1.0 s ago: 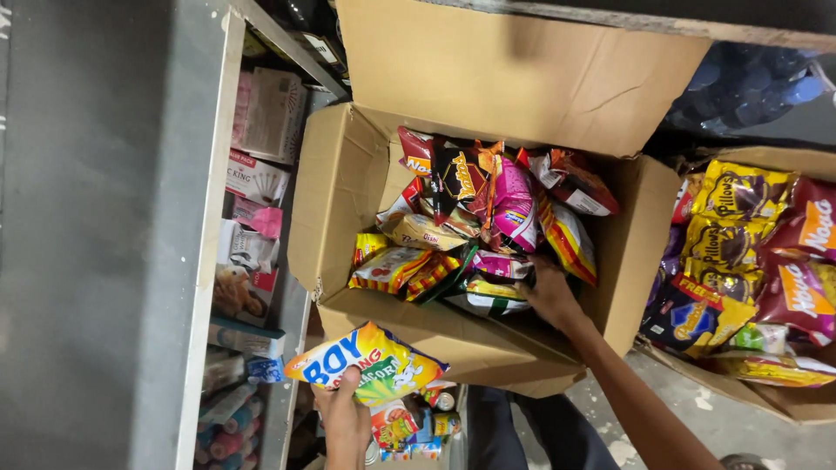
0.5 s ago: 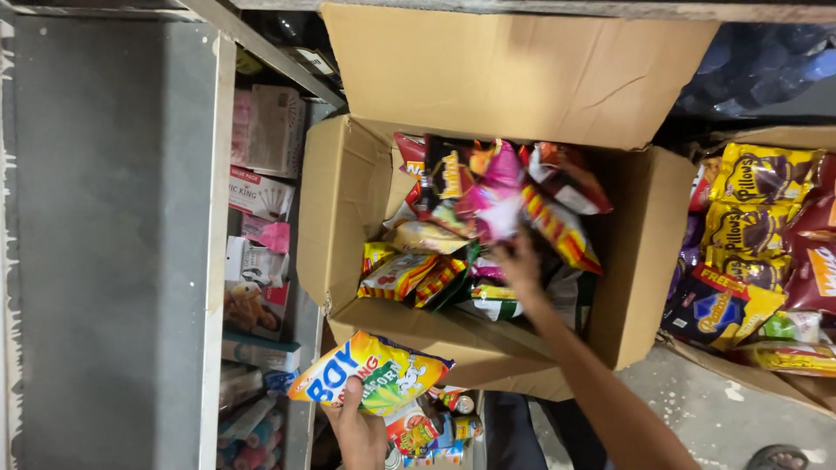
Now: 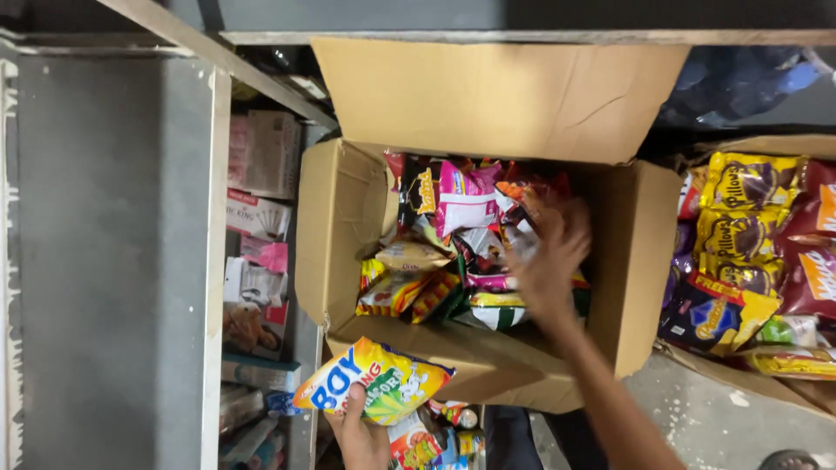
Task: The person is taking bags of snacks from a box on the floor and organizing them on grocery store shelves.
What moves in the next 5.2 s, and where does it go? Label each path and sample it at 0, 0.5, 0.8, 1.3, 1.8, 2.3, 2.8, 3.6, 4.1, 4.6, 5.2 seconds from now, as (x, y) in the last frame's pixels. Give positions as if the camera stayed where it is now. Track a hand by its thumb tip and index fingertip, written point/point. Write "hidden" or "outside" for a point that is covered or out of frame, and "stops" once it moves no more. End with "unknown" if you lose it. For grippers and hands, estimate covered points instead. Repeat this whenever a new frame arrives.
yellow Boy Bawang Chichacorn bag: (374, 383) (384, 385) (399, 365) (395, 365) (505, 438) outside outside hidden hidden hidden hidden
dark red and orange Piattos bag: (532, 204) (497, 244) (486, 250) (486, 250) (486, 250) (486, 250) (486, 250) (486, 250) hidden hidden hidden
red and yellow striped snack bag with white back: (521, 243) (493, 297) (493, 297) (493, 297) (493, 297) (493, 297) (493, 297) (493, 297) hidden hidden hidden
left hand: (357, 383)/(342, 366) (368, 385)/(354, 369) (381, 365)/(370, 349) (368, 367)/(373, 357) (500, 435)/(476, 409) outside outside unknown
right hand: (502, 243)/(541, 206) (492, 283)/(519, 235) (470, 338)/(459, 282) (538, 324)/(521, 305) (540, 437)/(534, 401) outside/(693, 466) outside unknown

